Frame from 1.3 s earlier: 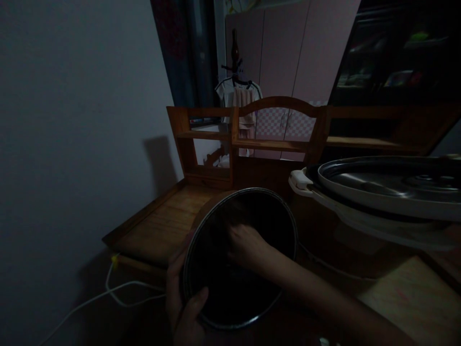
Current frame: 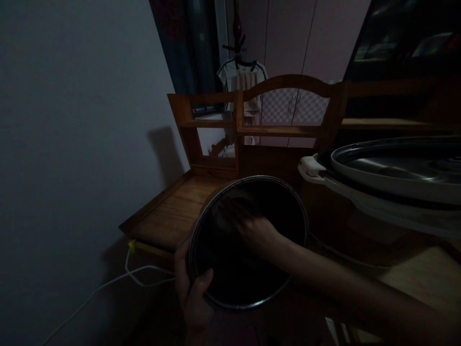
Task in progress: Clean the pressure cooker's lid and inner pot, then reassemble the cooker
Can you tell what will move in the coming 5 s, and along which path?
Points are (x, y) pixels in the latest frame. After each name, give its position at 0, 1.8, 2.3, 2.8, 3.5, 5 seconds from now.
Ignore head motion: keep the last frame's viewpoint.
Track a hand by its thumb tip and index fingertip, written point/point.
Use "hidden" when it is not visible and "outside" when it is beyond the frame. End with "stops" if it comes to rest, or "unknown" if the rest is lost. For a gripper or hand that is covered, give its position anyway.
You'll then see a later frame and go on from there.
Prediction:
white cleaning wipe: (224, 217) (249, 208) (243, 236) (219, 252) (236, 201) (229, 210)
left hand: (210, 263)/(194, 234) (216, 260)/(201, 231) (220, 265)/(201, 236) (224, 272)/(204, 239) (219, 269)/(199, 237) (219, 269)/(200, 239)
right hand: (240, 226)/(220, 209) (254, 229)/(250, 226) (246, 253)/(241, 251) (229, 260)/(230, 260) (239, 209)/(230, 204) (227, 223)/(216, 214)

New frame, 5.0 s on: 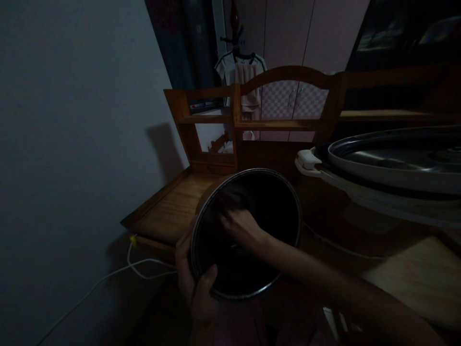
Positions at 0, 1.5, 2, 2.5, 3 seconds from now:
white cleaning wipe: (226, 205) hidden hidden (225, 241) (211, 218)

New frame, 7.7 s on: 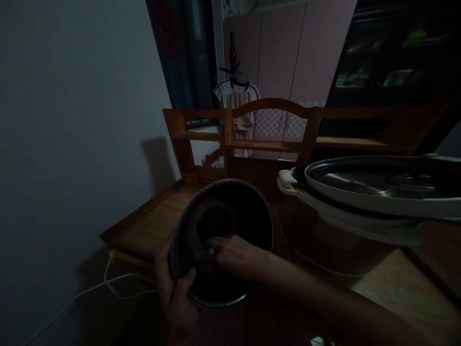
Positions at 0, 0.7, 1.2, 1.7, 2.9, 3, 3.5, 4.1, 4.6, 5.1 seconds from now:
gold inner pot with black interior: (222, 242) (222, 243) (231, 247) (223, 243) (224, 241) (223, 240) (209, 234) (205, 227) (205, 224) (205, 221)
white cleaning wipe: (207, 259) (216, 211) (220, 211) (189, 254) (217, 240) (205, 246) (228, 240) (262, 231) (267, 249) (261, 254)
left hand: (191, 262)/(174, 236) (190, 265)/(173, 239) (199, 275)/(182, 245) (189, 269)/(173, 242) (187, 267)/(170, 241) (187, 267)/(171, 241) (169, 251)/(158, 229) (165, 239)/(161, 221) (170, 227)/(170, 215) (168, 222)/(157, 213)
right hand: (219, 263)/(215, 264) (213, 224)/(206, 218) (218, 219)/(208, 210) (201, 261)/(190, 254) (223, 250)/(212, 233) (214, 252)/(203, 240) unknown

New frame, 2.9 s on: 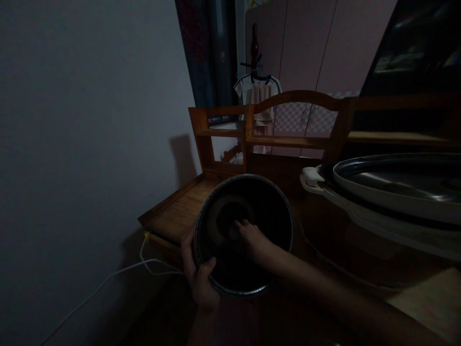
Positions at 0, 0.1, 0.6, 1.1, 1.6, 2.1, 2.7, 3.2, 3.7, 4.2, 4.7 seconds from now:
gold inner pot with black interior: (243, 234) (243, 233) (229, 226) (225, 219) (224, 217) (225, 214) (228, 215) (228, 215) (228, 215) (227, 217) (215, 216)
white cleaning wipe: (236, 233) (224, 237) (247, 233) (283, 228) (289, 246) (282, 250) (273, 252) (269, 267) (283, 243) (264, 220) (254, 204)
left hand: (211, 253)/(197, 228) (211, 253)/(197, 228) (195, 237)/(186, 217) (191, 226)/(187, 210) (195, 216)/(194, 205) (193, 212)/(184, 203) (254, 251)/(257, 248) (262, 244)/(264, 243) (220, 226)/(221, 216) (234, 229)/(224, 237) (205, 231)/(198, 237)
right hand: (242, 243)/(231, 226) (233, 244)/(223, 231) unknown

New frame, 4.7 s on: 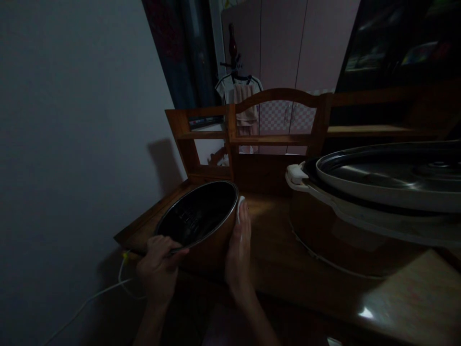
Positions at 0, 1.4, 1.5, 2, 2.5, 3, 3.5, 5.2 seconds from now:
gold inner pot with black interior: (200, 226) (190, 238) (181, 240) (204, 230) (208, 233) (198, 244) (194, 245) hidden
white cleaning wipe: (241, 209) (196, 243) (224, 224) (244, 220) (237, 226) (216, 255) (238, 212) (223, 211)
left hand: (189, 245)/(182, 252) (125, 228)/(151, 235) (108, 236)/(139, 240) (151, 216)/(158, 230) (150, 220)/(165, 227) (166, 213)/(170, 249) (145, 215)/(151, 251) unknown
right hand: (239, 226)/(244, 204) (201, 270)/(188, 240) (226, 242)/(222, 215) (248, 233)/(246, 208) (236, 247)/(233, 218) (211, 283)/(203, 252) (243, 219)/(235, 199) (218, 232)/(216, 203)

